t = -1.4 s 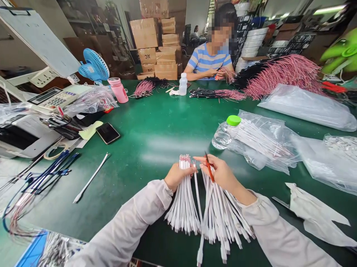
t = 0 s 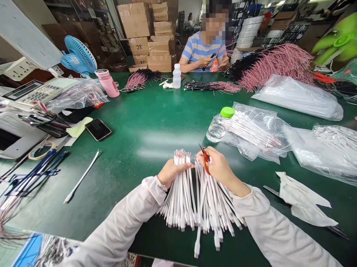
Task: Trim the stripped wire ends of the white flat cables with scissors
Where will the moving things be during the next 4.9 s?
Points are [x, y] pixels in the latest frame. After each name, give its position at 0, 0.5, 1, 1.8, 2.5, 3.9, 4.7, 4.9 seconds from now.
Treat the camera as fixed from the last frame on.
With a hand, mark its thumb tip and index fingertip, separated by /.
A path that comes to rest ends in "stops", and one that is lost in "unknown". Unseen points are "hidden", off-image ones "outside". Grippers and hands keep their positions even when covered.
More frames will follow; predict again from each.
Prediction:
right hand: [200, 157]/[201, 162] [195, 157]/[194, 159] [197, 156]/[194, 155] [197, 156]/[196, 160] [202, 158]/[202, 161] [197, 157]/[194, 158] stops

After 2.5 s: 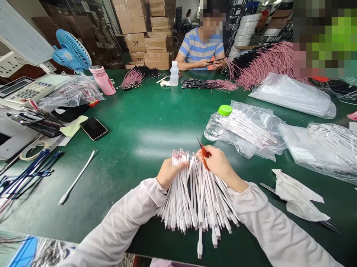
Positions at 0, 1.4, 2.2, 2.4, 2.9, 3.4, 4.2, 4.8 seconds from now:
red-handled scissors: [204, 154] [201, 157] [201, 158] [202, 158] [200, 158] [200, 158] [207, 161] [206, 162]
right hand: [200, 155]/[200, 159] [194, 154]/[191, 155] [196, 156]/[190, 155] [197, 156]/[190, 155] [193, 158]/[193, 160] [192, 160]/[194, 161] [205, 161]/[214, 165] [202, 164]/[214, 167]

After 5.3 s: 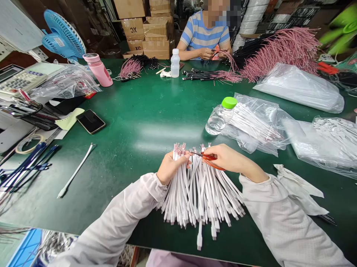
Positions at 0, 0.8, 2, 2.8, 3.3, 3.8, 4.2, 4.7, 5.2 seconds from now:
red-handled scissors: [208, 157] [208, 150] [203, 150] [206, 150] [205, 148] [201, 152] stops
left hand: [192, 155]/[190, 156] [193, 160]/[193, 156] [194, 162]/[188, 162] [192, 162]/[186, 162] [195, 162]/[186, 162] [196, 161]/[188, 161] [195, 157]/[190, 159] stops
right hand: [202, 159]/[215, 162] [200, 152]/[206, 158] [197, 150]/[192, 148] [202, 150]/[195, 148] [196, 148]/[203, 154] [192, 153]/[192, 152] [195, 151]/[193, 151] [192, 153]/[192, 155] [191, 154]/[192, 156]

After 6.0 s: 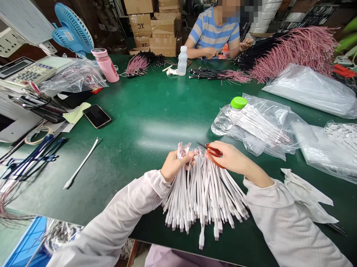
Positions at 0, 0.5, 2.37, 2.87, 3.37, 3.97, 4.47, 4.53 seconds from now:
bunch of white flat cables: [178, 186] [179, 186] hidden hidden [169, 170] [177, 175] stops
right hand: [207, 154]/[215, 157] [207, 159]/[219, 164] unknown

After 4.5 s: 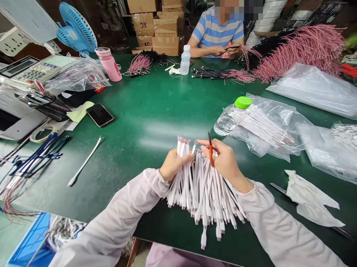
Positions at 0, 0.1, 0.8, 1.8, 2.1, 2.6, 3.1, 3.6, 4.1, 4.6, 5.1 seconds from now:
red-handled scissors: [211, 150] [211, 150] [207, 153] [208, 148] [211, 151] [207, 158] [201, 163] [198, 165] [200, 165] [209, 151] [205, 155]
left hand: [197, 154]/[192, 158] [197, 154]/[192, 158] [199, 156]/[193, 157] [198, 154]/[197, 159] [196, 152]/[195, 158] [192, 148]/[192, 151] [192, 148]/[190, 150] [193, 149]/[192, 145] [193, 150]/[194, 143] [195, 153]/[196, 151] [195, 153]/[196, 154]
right hand: [202, 147]/[198, 143] [203, 147]/[199, 144] [201, 150]/[197, 150] [200, 148]/[201, 150] [205, 148]/[199, 143] [195, 157]/[204, 170] [191, 161]/[200, 178] [189, 162]/[197, 178] [189, 162]/[193, 174] [201, 152]/[196, 144] [203, 155]/[197, 153]

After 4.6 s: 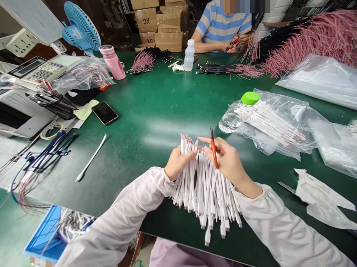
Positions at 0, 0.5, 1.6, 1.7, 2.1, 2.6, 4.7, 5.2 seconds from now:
red-handled scissors: [214, 148] [209, 153] [210, 152] [214, 152] [216, 151] [223, 158] hidden hidden
left hand: [199, 150]/[200, 148] [199, 150]/[200, 151] [204, 155]/[198, 153] [204, 154]/[197, 154] [203, 152]/[198, 154] [204, 152]/[200, 156] [200, 160]/[197, 161] [202, 159]/[198, 161]
right hand: [205, 149]/[200, 141] [207, 153]/[201, 150] [208, 152]/[201, 151] [209, 152]/[203, 150] [211, 153]/[212, 154] [215, 160]/[230, 165] unknown

